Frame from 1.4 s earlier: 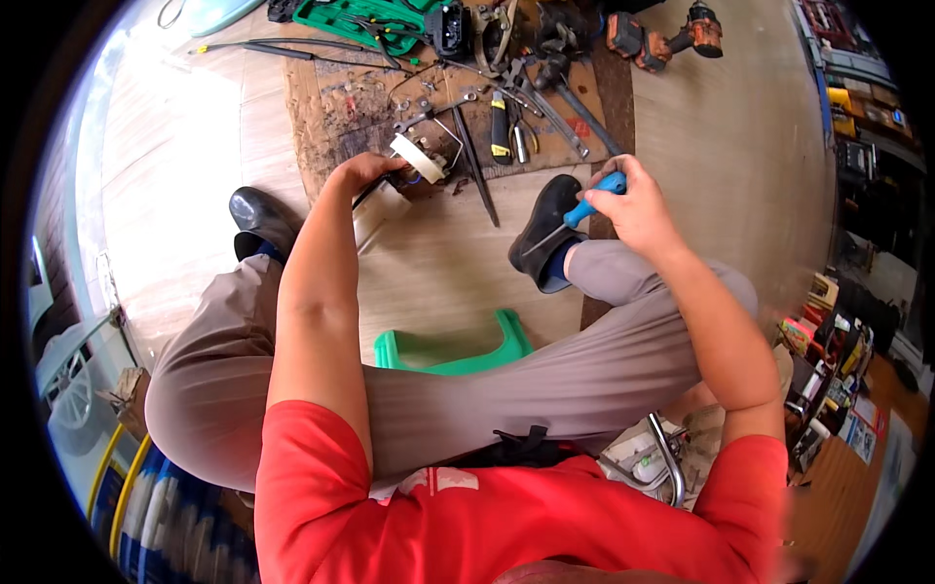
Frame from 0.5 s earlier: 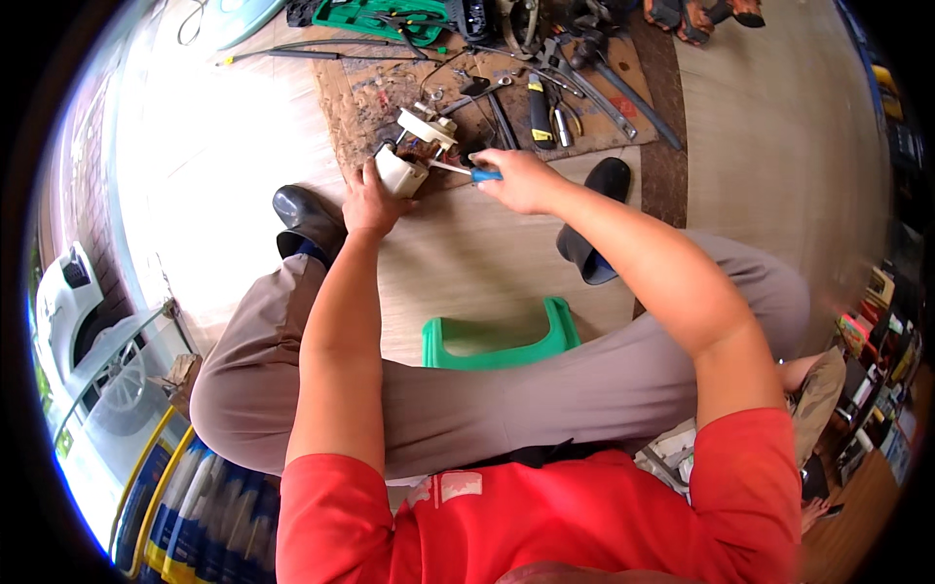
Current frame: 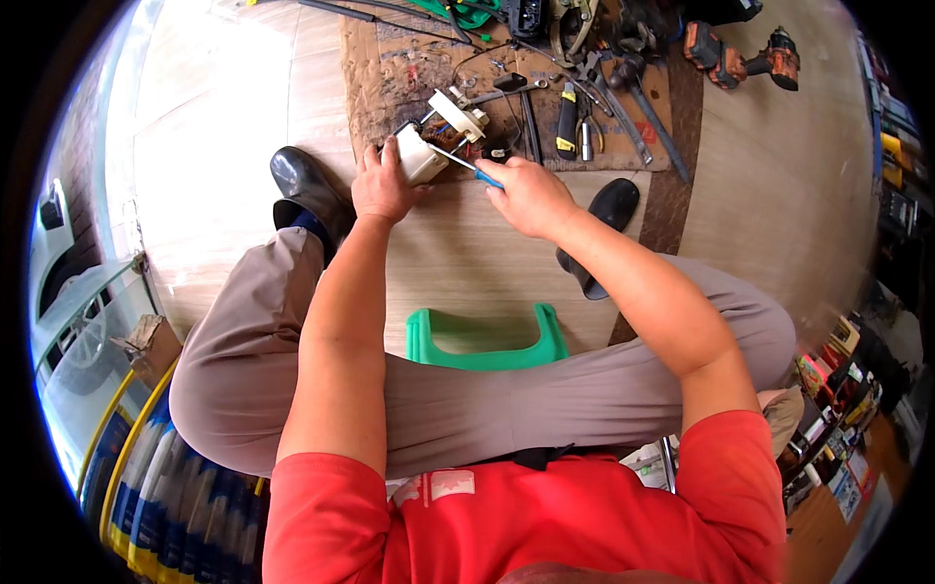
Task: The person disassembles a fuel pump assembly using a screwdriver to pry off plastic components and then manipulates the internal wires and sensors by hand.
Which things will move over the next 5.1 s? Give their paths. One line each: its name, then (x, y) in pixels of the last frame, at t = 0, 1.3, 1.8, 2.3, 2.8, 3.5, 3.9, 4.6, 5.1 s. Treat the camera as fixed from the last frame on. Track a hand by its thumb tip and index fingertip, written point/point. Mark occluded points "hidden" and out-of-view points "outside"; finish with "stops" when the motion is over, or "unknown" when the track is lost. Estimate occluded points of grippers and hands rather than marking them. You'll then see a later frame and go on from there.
blue-handled screwdriver: (473, 169) (473, 163) (472, 157) (475, 143) (479, 129) (478, 136) (477, 131) (467, 138) (463, 148)
right hand: (491, 189)/(483, 167) (484, 181)/(482, 167) (500, 182)/(474, 160) (501, 156)/(473, 145) (517, 135)/(487, 126) (502, 149)/(479, 130) (499, 142)/(474, 126) (498, 151)/(478, 134) (482, 160)/(476, 146)

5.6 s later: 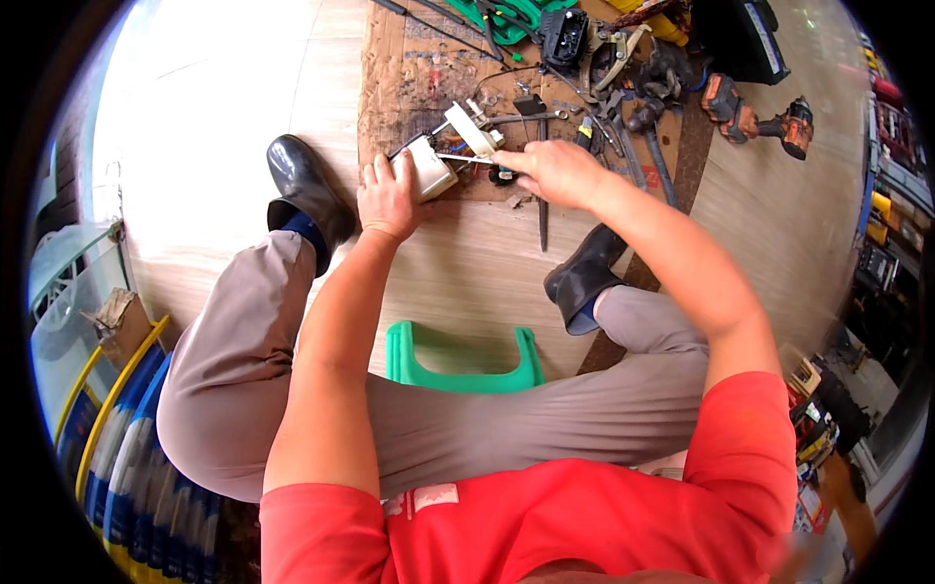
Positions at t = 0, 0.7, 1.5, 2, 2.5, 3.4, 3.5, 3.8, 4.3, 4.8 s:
blue-handled screwdriver: (488, 162) (471, 191) (483, 177) (480, 206) (472, 191) (480, 213) (486, 215) (494, 192) (500, 188) (490, 201)
left hand: (423, 204)/(403, 148) (416, 187)/(407, 146) (412, 185)/(410, 150) (421, 190)/(410, 145) (429, 194)/(408, 152) (435, 184)/(405, 145) (440, 183)/(408, 141) (448, 194)/(414, 149) stops
right hand: (522, 178)/(496, 157) (476, 218)/(472, 188) (488, 212)/(489, 183) (502, 244)/(499, 207) (487, 220)/(488, 212) (482, 230)/(483, 208) (486, 229)/(487, 211) (496, 205)/(498, 197) (506, 200)/(500, 185) (502, 215)/(502, 208)

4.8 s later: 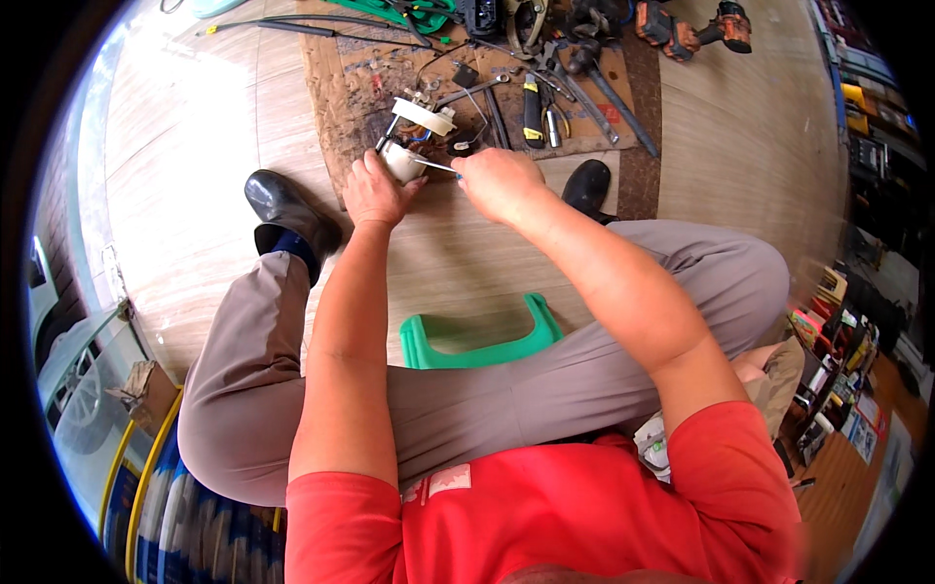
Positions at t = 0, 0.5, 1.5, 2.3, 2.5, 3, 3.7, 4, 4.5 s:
blue-handled screwdriver: (454, 172) (437, 170) (467, 195) (467, 179) (466, 181) (461, 200) (479, 182) (479, 185) (485, 187)
left hand: (420, 181)/(373, 156) (417, 181)/(376, 155) (426, 182)/(388, 163) (431, 180)/(393, 172) (433, 180)/(395, 171) (417, 169)/(396, 168) (430, 168)/(409, 160) (432, 174)/(400, 154) (437, 175)/(388, 152)
right hand: (469, 182)/(468, 176) (453, 181)/(460, 188) (486, 209)/(484, 202) (477, 185)/(487, 184) (486, 193)/(484, 190) (465, 214)/(473, 205) (487, 196)/(490, 181) (482, 199)/(487, 186) (493, 197)/(497, 193)

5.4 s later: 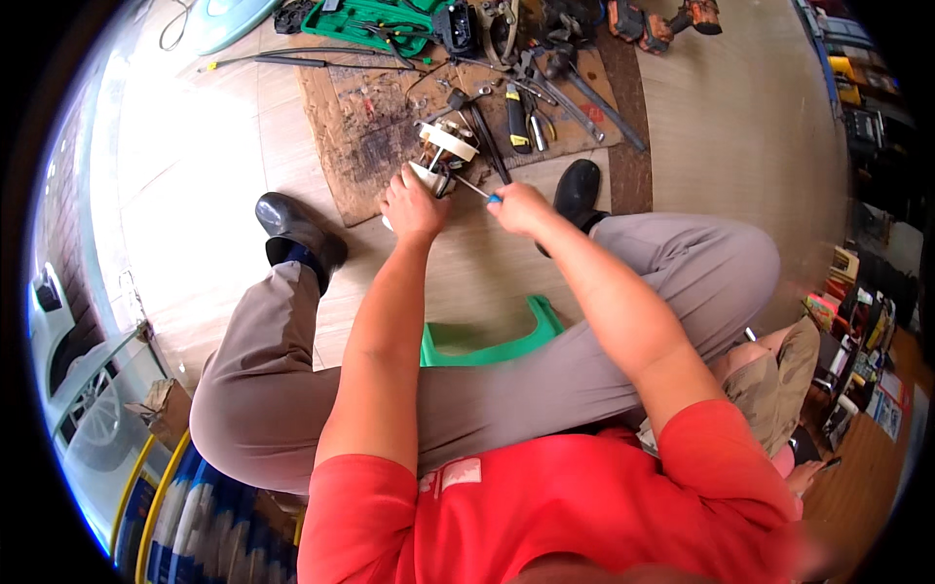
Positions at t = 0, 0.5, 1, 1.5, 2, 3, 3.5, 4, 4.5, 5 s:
blue-handled screwdriver: (489, 197) (477, 198) (477, 198) (480, 202) (487, 174) stops
left hand: (446, 202)/(404, 169) (427, 187)/(401, 164) (442, 195)/(405, 170) (444, 194)/(409, 174) (431, 191)/(400, 170) (430, 193)/(398, 170) stops
right hand: (489, 210)/(497, 211) (483, 209)/(487, 200) (493, 206)/(495, 206) (485, 211)/(492, 212) (493, 182)/(508, 180) (494, 181)/(512, 180) (499, 182)/(514, 180) (509, 186)/(513, 176) (514, 188)/(514, 188) (504, 188)/(506, 179)

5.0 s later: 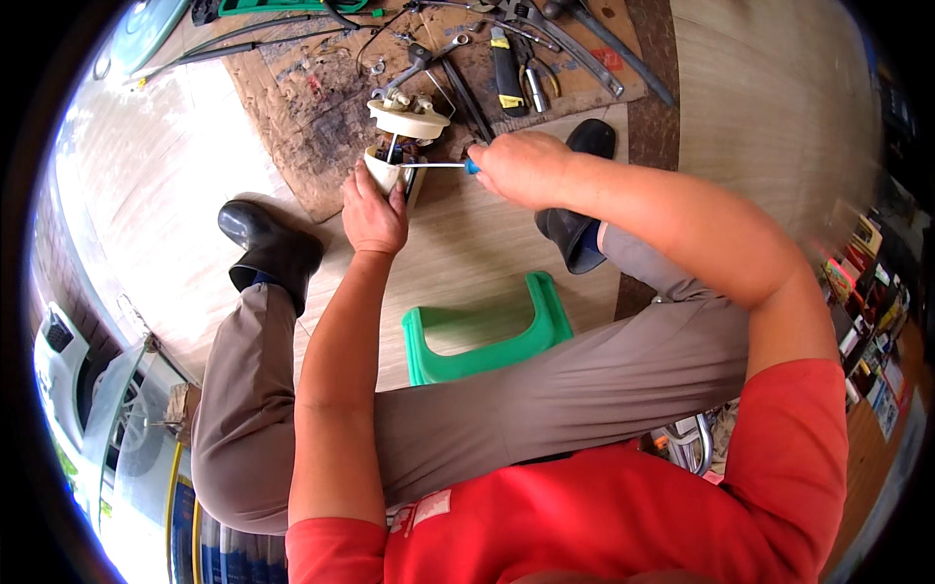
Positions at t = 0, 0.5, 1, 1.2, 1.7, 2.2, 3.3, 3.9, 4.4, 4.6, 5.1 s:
blue-handled screwdriver: (466, 166) (450, 124) (453, 130) (451, 128) (448, 130) (446, 131) (446, 144) (445, 134) (441, 132) (432, 132) (455, 138)
left hand: (399, 184)/(357, 160) (398, 189)/(357, 165) (397, 195)/(355, 169) (397, 197)/(355, 171) (397, 201)/(354, 173) (402, 209)/(358, 182) (399, 206)/(354, 185) (405, 203)/(357, 182) (409, 202)/(361, 181) (409, 200)/(360, 180) (420, 200)/(371, 177)
right hand: (484, 177)/(488, 162) (467, 128)/(471, 116) (468, 135)/(472, 126) (467, 130)/(469, 122) (466, 131)/(469, 120) (459, 134)/(464, 127) (457, 142)/(465, 142) (450, 128)/(476, 128) (449, 129)/(467, 128) (439, 126)/(458, 121) (465, 137)/(473, 130)

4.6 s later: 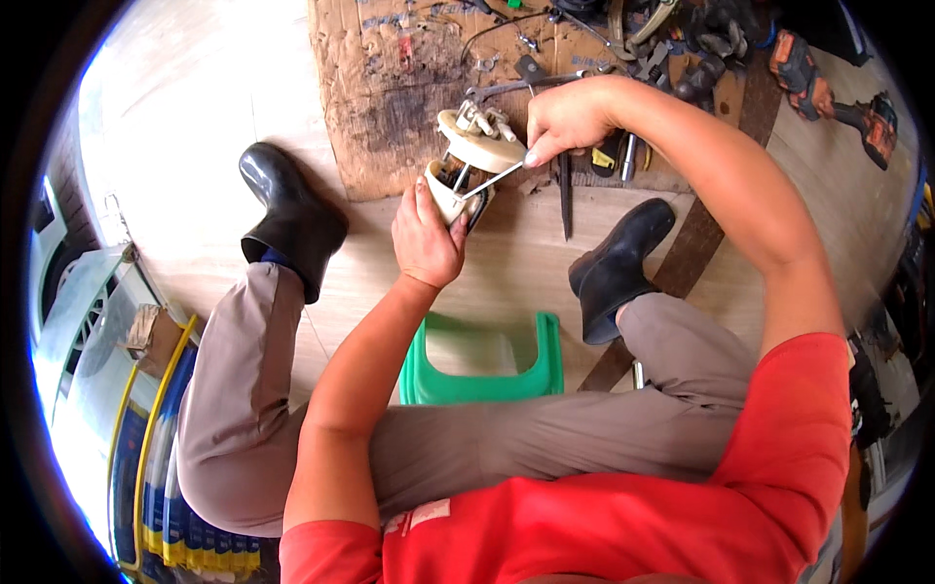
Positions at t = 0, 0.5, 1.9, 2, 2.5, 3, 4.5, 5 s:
blue-handled screwdriver: (520, 164) (545, 185) (528, 247) (530, 243) (550, 210) (545, 181) (529, 247) (521, 248)
white fuel pump assembly: (466, 174) (480, 178) (478, 163) (477, 164) (474, 167) (482, 177) (493, 167) (496, 162)
left hand: (461, 215)/(418, 175) (473, 218)/(431, 177) (487, 199)/(445, 164) (486, 202)/(442, 169) (482, 201)/(440, 163) (465, 211)/(446, 158) (504, 224)/(445, 184) (517, 212)/(453, 181)
right hand: (534, 164)/(549, 161) (558, 193)/(565, 183) (520, 260)/(545, 263) (524, 260)/(548, 258) (546, 230)/(573, 219) (557, 193)/(567, 180) (534, 268)/(553, 257) (516, 265)/(538, 246)

